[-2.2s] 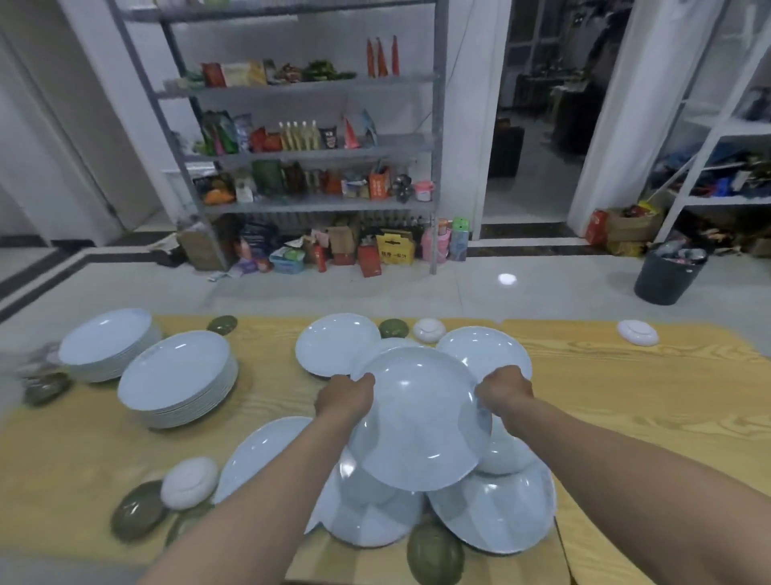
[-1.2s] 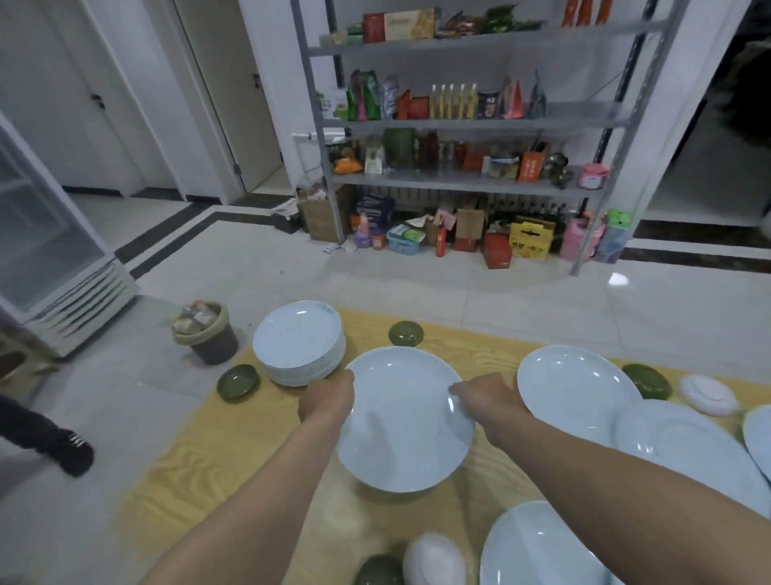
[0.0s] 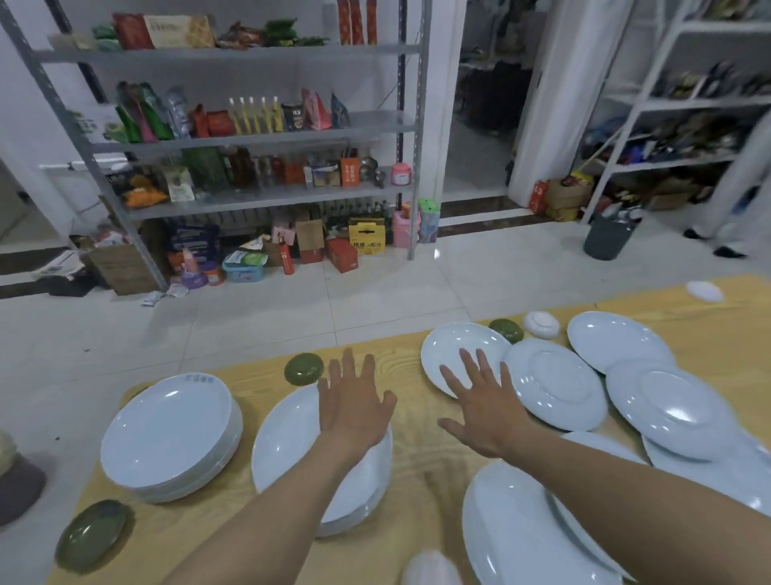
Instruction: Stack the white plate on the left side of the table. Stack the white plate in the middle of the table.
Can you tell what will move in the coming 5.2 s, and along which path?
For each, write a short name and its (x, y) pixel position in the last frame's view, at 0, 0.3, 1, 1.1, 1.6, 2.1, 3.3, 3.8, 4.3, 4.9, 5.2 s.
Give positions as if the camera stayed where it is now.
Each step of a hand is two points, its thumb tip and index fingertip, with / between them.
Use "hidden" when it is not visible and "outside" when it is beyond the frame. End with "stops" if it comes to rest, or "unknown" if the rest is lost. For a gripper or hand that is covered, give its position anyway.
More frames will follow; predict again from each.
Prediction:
large white plate: (671, 406) (671, 406) (671, 406) (671, 406) (666, 411) (669, 399) (534, 372) (372, 414) (326, 445) (322, 430) (322, 430)
left hand: (389, 382)/(368, 349) (580, 372)/(555, 326) (761, 383)/(725, 340) (736, 380)/(694, 366) (648, 392)/(639, 400) (644, 381)/(630, 390) (483, 380)/(499, 379) (319, 419)/(311, 414) (273, 434)/(261, 436) (472, 369)/(451, 322) (606, 355)/(590, 309)
right hand: (434, 413)/(442, 360) (619, 411)/(633, 354) outside outside (724, 387)/(727, 393) (717, 380)/(718, 383) (592, 350)/(571, 342) (438, 384)/(414, 376) (386, 424)/(376, 407) (507, 404)/(513, 380) (652, 362)/(638, 324)

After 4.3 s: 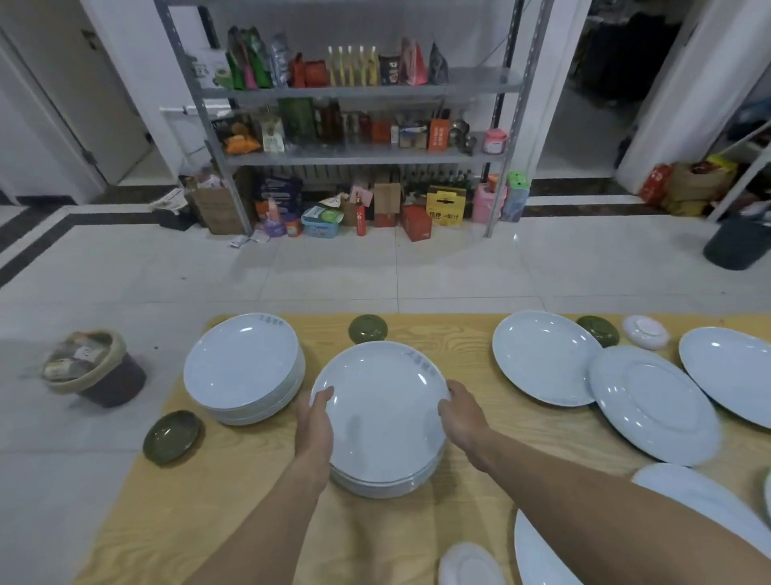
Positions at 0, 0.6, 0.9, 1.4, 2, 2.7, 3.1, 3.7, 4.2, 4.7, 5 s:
large white plate: (381, 410) (379, 395) (379, 395) (379, 395) (379, 395) (379, 395) (379, 395) hidden hidden hidden hidden
large white plate: (732, 374) (732, 374) (732, 374) (733, 382) (705, 393) (581, 339) (416, 370) (372, 401) stops
large white plate: (767, 495) (767, 495) (767, 495) (767, 495) (767, 495) (767, 495) (767, 495) (767, 495) (767, 495) (767, 495) outside
left hand: (331, 388)/(319, 387) (560, 367)/(543, 308) (747, 384)/(734, 322) (762, 351)/(720, 342) (703, 353)/(685, 362) (564, 315)/(562, 329) (356, 360)/(356, 374) (334, 398)/(315, 402) (598, 427)/(596, 377) outside outside/(765, 479)
right hand: (446, 403)/(436, 383) (595, 415)/(604, 388) outside outside outside (711, 361)/(687, 355) (509, 391)/(497, 394) (456, 418)/(453, 402) (673, 467)/(681, 411) outside outside

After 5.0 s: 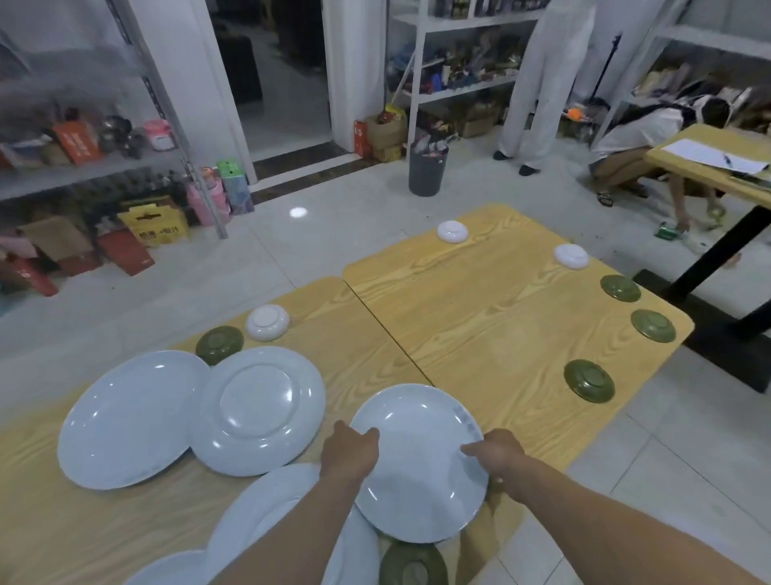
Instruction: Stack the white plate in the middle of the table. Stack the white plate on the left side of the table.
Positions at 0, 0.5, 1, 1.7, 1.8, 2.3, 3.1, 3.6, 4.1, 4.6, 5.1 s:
large white plate: (417, 462) (367, 418) (65, 487) outside outside outside outside outside outside outside hidden
large white plate: (257, 409) (257, 409) (257, 409) (257, 409) (257, 409) (257, 409) (259, 409) (245, 409) (136, 396) outside outside
left hand: (372, 430)/(350, 432) (312, 392)/(294, 401) outside outside outside outside (224, 419)/(195, 437) (216, 428)/(180, 438) (4, 420)/(44, 425) outside outside
right hand: (461, 451)/(479, 447) (406, 398)/(415, 393) (79, 454)/(130, 438) outside outside (25, 537)/(118, 476) (284, 385)/(325, 372) (260, 354)/(288, 376) (218, 332)/(206, 354) outside outside

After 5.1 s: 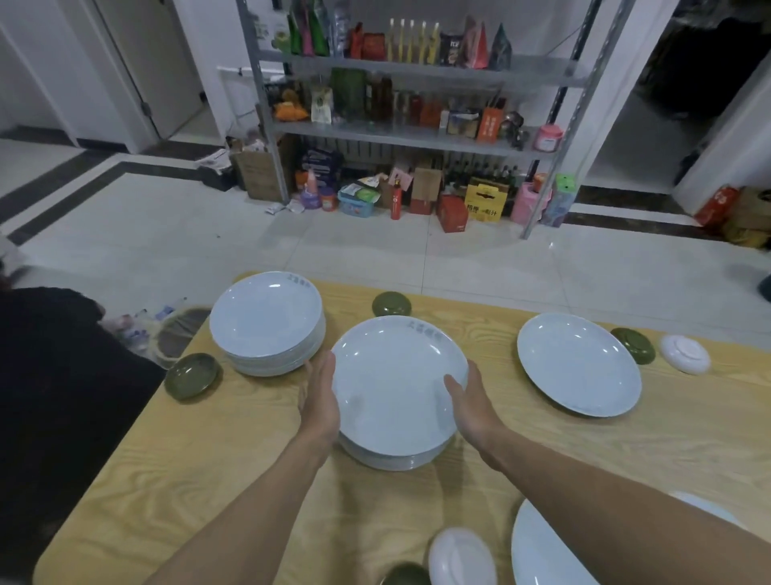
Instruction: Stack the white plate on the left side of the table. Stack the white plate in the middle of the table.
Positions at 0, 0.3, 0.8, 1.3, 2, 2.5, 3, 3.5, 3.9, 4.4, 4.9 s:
large white plate: (578, 364) (578, 364) (578, 364) (573, 366) (507, 318) (400, 374) (390, 375) stops
large white plate: (706, 507) (706, 507) (706, 507) (706, 507) (706, 507) (706, 507) (706, 507) (706, 507) (706, 507) outside outside
left hand: (331, 351)/(333, 349) (363, 370)/(341, 348) (558, 358)/(549, 328) (533, 354)/(521, 345) (441, 299)/(452, 313) (331, 353)/(335, 374) (386, 373)/(362, 335) (642, 508)/(640, 435) outside/(680, 523) outside/(639, 547) (705, 583)/(644, 550)
right hand: (448, 371)/(457, 354) (452, 376)/(472, 351) (649, 391)/(663, 370) (640, 391)/(637, 380) (583, 354)/(573, 348) (483, 399)/(467, 403) (473, 393)/(492, 354) (685, 519)/(701, 451) outside outside outside

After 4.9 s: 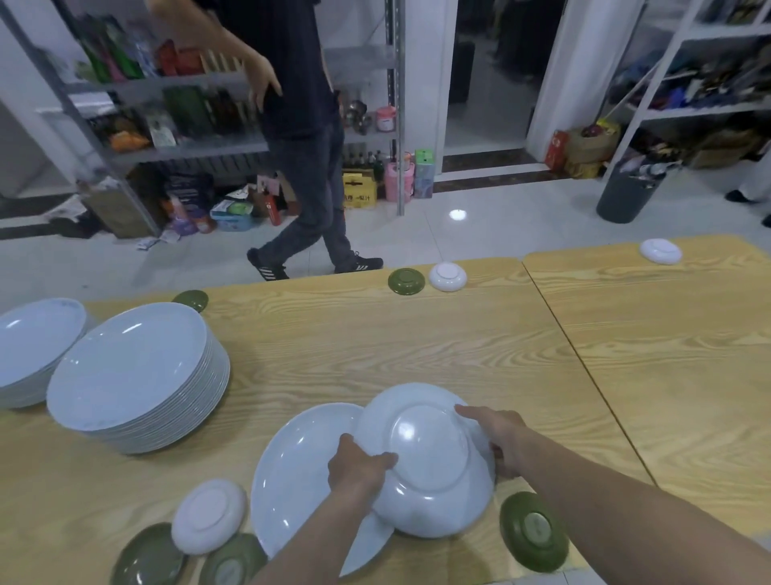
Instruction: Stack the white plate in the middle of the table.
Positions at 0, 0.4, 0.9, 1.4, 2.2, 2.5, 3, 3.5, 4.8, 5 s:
large white plate: (424, 457) (418, 458) (406, 454) (402, 453) (279, 343) (152, 352) (76, 366) (72, 377) stops
large white plate: (308, 482) (308, 482) (308, 482) (308, 482) (308, 482) (308, 482) (308, 482) (308, 482) (297, 412) (235, 353)
left hand: (395, 451)/(362, 443) (387, 449)/(354, 436) (378, 445)/(352, 441) (369, 447)/(341, 442) (201, 339)/(217, 340) (65, 331)/(100, 335) (9, 338)/(54, 339) (83, 360)/(62, 335) (235, 386)/(233, 385) (153, 326)/(154, 334)
right hand: (447, 412)/(467, 428) (448, 416)/(471, 432) (428, 422)/(451, 434) (423, 423)/(447, 431) (377, 321)/(371, 324) (245, 308)/(247, 307) (161, 324)/(201, 328) (150, 359)/(201, 319) (343, 396)/(362, 395) (283, 332)/(302, 338)

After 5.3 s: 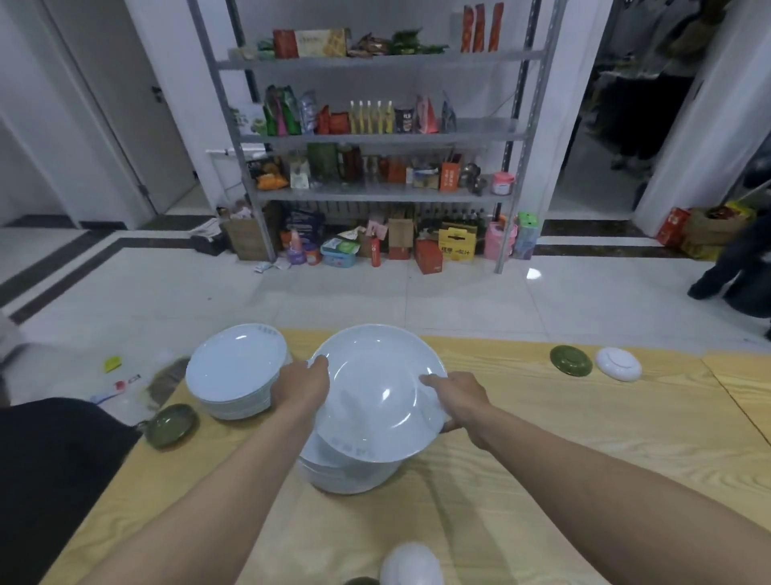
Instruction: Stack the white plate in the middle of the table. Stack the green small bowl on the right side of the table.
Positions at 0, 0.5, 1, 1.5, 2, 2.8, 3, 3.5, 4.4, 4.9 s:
large white plate: (377, 392) (347, 406) (353, 392) (353, 392) hidden hidden hidden hidden hidden hidden
left hand: (316, 357)/(309, 368) (288, 377)/(283, 392) (409, 365)/(398, 328) outside outside outside outside outside outside outside
right hand: (423, 376)/(434, 385) (377, 380)/(397, 391) (444, 402)/(468, 353) outside outside outside outside outside outside outside

